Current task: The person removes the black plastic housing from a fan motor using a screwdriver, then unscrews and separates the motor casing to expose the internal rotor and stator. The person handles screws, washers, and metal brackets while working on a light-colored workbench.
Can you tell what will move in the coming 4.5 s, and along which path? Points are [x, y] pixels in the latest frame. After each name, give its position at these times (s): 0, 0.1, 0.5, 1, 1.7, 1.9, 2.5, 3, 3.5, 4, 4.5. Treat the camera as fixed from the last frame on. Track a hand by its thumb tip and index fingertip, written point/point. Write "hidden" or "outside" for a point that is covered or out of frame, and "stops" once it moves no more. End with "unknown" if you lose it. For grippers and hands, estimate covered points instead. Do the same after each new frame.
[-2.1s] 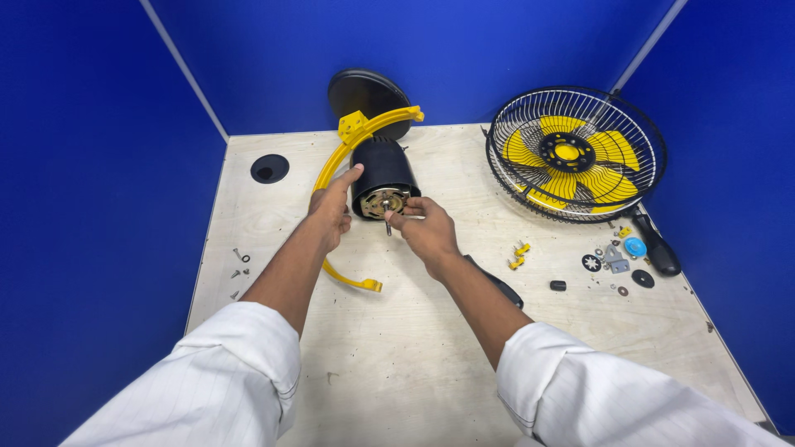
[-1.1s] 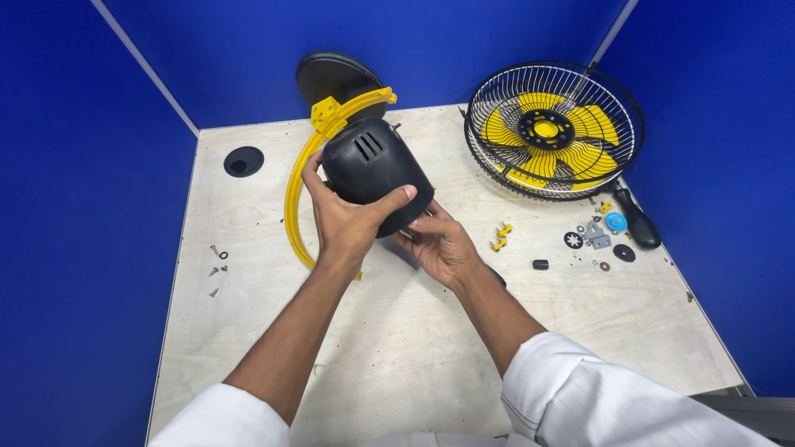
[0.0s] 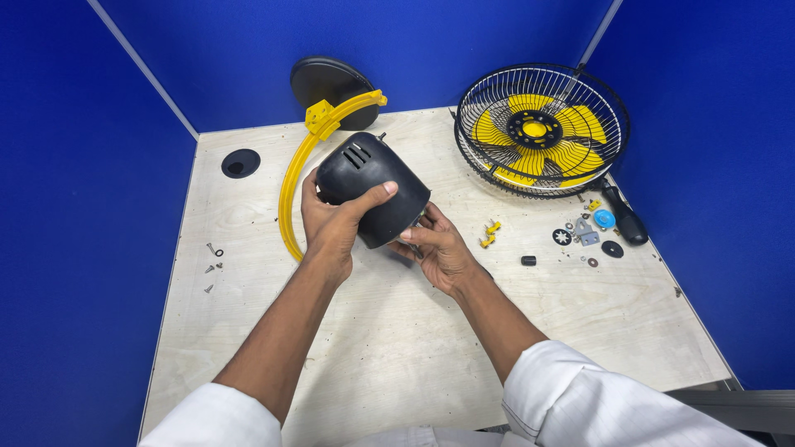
black plastic motor housing: [373, 189] [373, 190] [369, 189] [327, 174] [323, 191] [331, 198] [339, 216] [352, 223] [356, 239] [362, 256] [356, 256]
metal fan motor: hidden hidden [414, 221] [392, 223] [400, 222] [403, 213] [401, 206] stops
black-handled screwdriver: [442, 256] [442, 256] [442, 256] [442, 256] [442, 256] [442, 256] [456, 246] [476, 215] [520, 165] [401, 192] [305, 197]
short screw: hidden hidden hidden hidden hidden hidden hidden hidden [338, 222] [351, 235] [349, 229]
long screw: [383, 137] [384, 138] [373, 135] hidden hidden hidden [322, 166] [354, 175] hidden hidden hidden
left hand: [390, 192]/[336, 169] [389, 197]/[338, 168] [379, 195]/[332, 172] [321, 164]/[307, 168] [266, 180]/[324, 184] [277, 179]/[324, 191] [324, 201]/[303, 197] [369, 234]/[310, 192] [388, 270]/[320, 216] [391, 276]/[335, 225] [379, 250]/[356, 225]
right hand: [405, 237]/[404, 197] [405, 238]/[406, 195] [400, 236]/[406, 195] [411, 247]/[414, 212] [401, 255]/[424, 212] [398, 249]/[427, 200] [445, 262]/[467, 226] [472, 226]/[492, 210] [482, 131]/[514, 98] [374, 151]/[393, 94] [322, 167]/[309, 79]

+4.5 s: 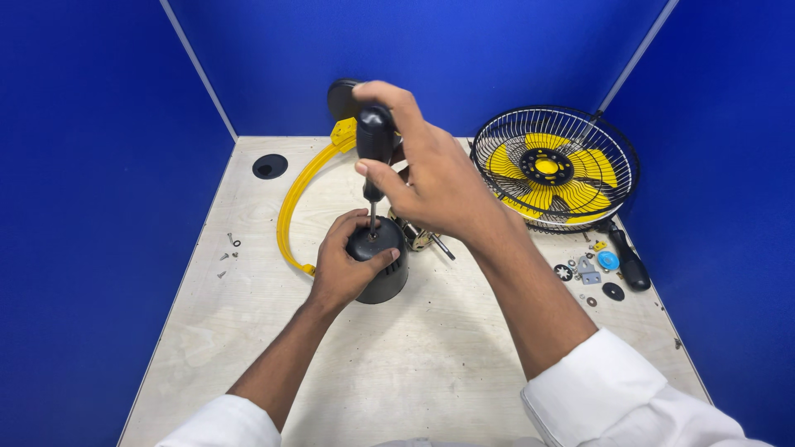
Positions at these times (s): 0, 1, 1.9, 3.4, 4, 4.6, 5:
black plastic motor housing: [376, 257] [375, 256] [378, 255] [373, 258] [370, 250] [375, 249] [367, 238]
black-handled screwdriver: [374, 164] [337, 145] [364, 140] [380, 143] [426, 152] [439, 150] [505, 178]
left hand: [397, 256]/[379, 231] [398, 259]/[376, 236] [400, 258]/[377, 236] [370, 243]/[343, 231] [340, 273]/[361, 292] [403, 285]/[337, 255] [333, 263]/[313, 216]
right hand: [366, 166]/[369, 92] [319, 134]/[315, 88] [345, 140]/[341, 93] [369, 146]/[366, 88] [414, 141]/[449, 81] [423, 142]/[461, 76] [511, 159]/[549, 138]

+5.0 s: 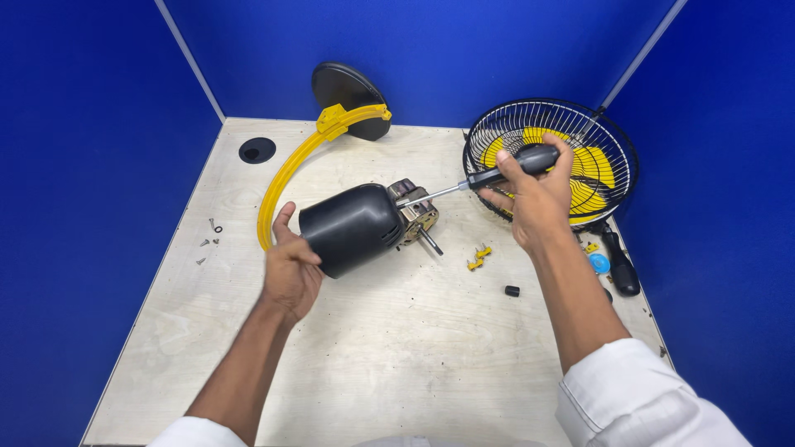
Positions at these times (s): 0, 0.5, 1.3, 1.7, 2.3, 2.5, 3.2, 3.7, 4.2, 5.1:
black plastic motor housing: [352, 230] [353, 259] [333, 265] [332, 262] [328, 256] [330, 243] [320, 236] [314, 244] stops
black-handled screwdriver: [492, 175] [480, 209] [479, 210] [484, 209] [480, 213] [479, 219] [477, 217] [475, 228] stops
short screw: hidden hidden hidden hidden hidden hidden [380, 219] [377, 237] stops
left hand: [313, 255]/[295, 205] [351, 247]/[354, 239] [351, 243]/[359, 241] [352, 241]/[360, 240] [355, 243]/[361, 245] [358, 243]/[363, 246] [342, 213]/[348, 213] [332, 222]/[338, 221] stops
right hand: [501, 154]/[542, 134] [483, 195]/[518, 178] [493, 191]/[521, 182] [501, 189]/[530, 178] [524, 182]/[514, 188] [509, 187]/[506, 206] [515, 209]/[508, 203] [495, 248]/[487, 225] [494, 225]/[492, 223] [507, 208]/[499, 232]

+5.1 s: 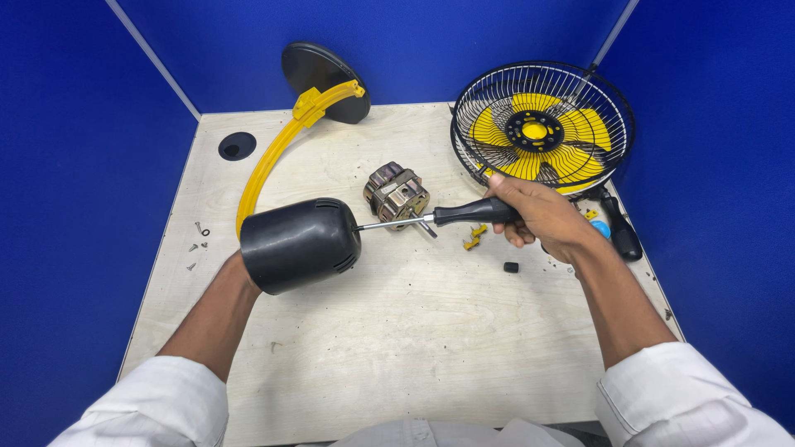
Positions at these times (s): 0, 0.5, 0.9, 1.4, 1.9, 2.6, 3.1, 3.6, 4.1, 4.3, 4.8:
black plastic motor housing: [301, 245] [298, 244] [300, 245] [302, 247] [294, 244] [317, 253] [346, 245] [376, 237] [403, 232] [411, 233] [414, 230]
black-handled screwdriver: [458, 215] [455, 218] [457, 212] [459, 210] [446, 232] hidden hidden [343, 247] stops
left hand: [314, 220]/[321, 219] [314, 220]/[320, 219] [315, 221]/[322, 219] [316, 223]/[323, 222] [317, 226]/[324, 226] [329, 233]/[336, 233] [341, 238]/[349, 231] [317, 231]/[327, 222] [329, 212]/[316, 197] [330, 203]/[312, 195] [332, 220]/[328, 217]
right hand: [491, 187]/[486, 212] [488, 194]/[480, 212] [492, 186]/[478, 190] [487, 216]/[487, 187] [458, 247]/[468, 226] [363, 277]/[373, 201] [372, 269]/[386, 204] [400, 263]/[414, 203] [427, 256]/[431, 211] [435, 256]/[435, 215] [442, 250]/[439, 213]

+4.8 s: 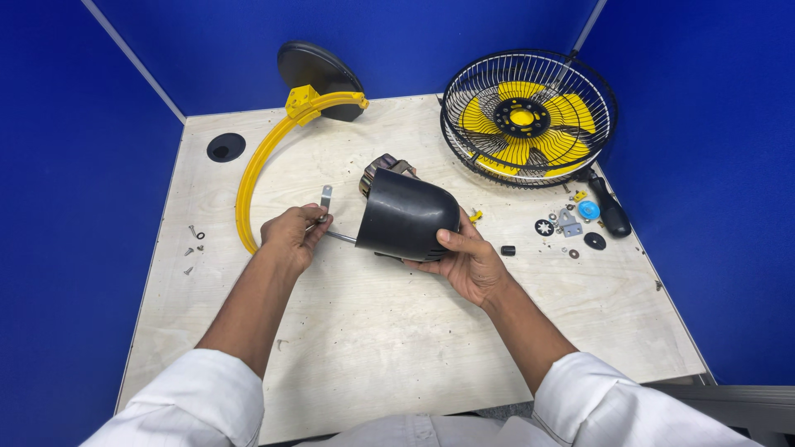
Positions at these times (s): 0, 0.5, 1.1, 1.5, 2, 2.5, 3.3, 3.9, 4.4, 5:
black plastic motor housing: [407, 217] [409, 220] [390, 219] [375, 210] [389, 158] [465, 106] [518, 117] stops
metal fan motor: [385, 171] [385, 171] [385, 171] [385, 171] [385, 171] [385, 171] [385, 171] [392, 171] [372, 170] [366, 178]
long screw: hidden hidden hidden [373, 265] [348, 238] stops
left hand: [323, 212]/[319, 210] [327, 218]/[325, 214] [401, 266]/[347, 165] [395, 247]/[334, 164] [362, 134]/[377, 160] [454, 108]/[431, 115] [336, 205]/[329, 189] [336, 214]/[333, 203] [324, 219]/[325, 203] [312, 229]/[311, 203]
right hand: [438, 234]/[431, 198] [445, 232]/[431, 201] [443, 217]/[401, 218] [424, 239]/[404, 239] [438, 163]/[426, 188] [506, 127]/[495, 141] [438, 223]/[431, 213] [425, 202]/[419, 192] [397, 212]/[386, 197] [411, 200]/[410, 193]

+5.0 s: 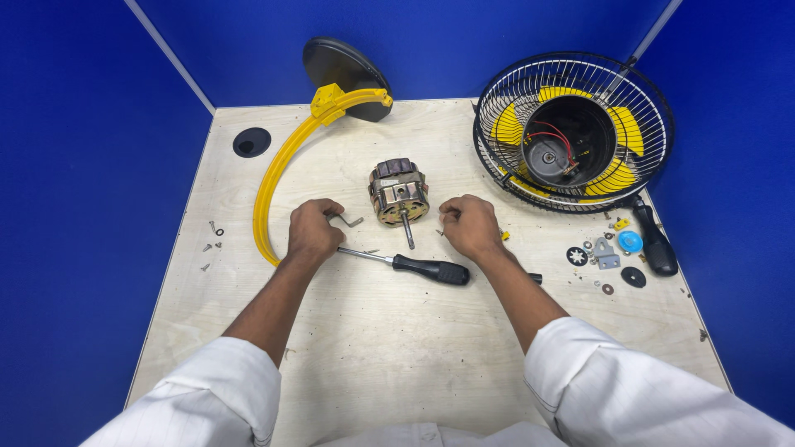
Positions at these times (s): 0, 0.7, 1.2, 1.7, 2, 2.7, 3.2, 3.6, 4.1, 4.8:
bent metal bracket: [349, 221] [340, 216] [398, 228] [423, 235] [386, 231] [365, 220] [350, 219] [347, 222] [361, 212] [364, 212]
short screw: [440, 232] hidden hidden hidden hidden hidden [454, 242] [454, 242] hidden hidden
long screw: [370, 251] [370, 251] [370, 251] [370, 251] [370, 251] [370, 251] [377, 236] [383, 222] [392, 203] [398, 223]
left hand: [338, 238]/[339, 211] [324, 228]/[333, 210] [386, 242]/[403, 218] [395, 243]/[414, 226] [368, 239]/[376, 219] [361, 238]/[363, 220] [339, 236]/[346, 221] [336, 239]/[343, 225] [346, 230]/[362, 220] [347, 224]/[364, 219]
right hand: [443, 217]/[442, 209] [437, 223]/[435, 220] [417, 215]/[410, 206] [440, 231]/[433, 220] [422, 229]/[413, 220] [462, 243]/[457, 240] [380, 256]/[359, 256] [374, 258]/[359, 262] [395, 205]/[388, 200] [398, 213]/[394, 211]

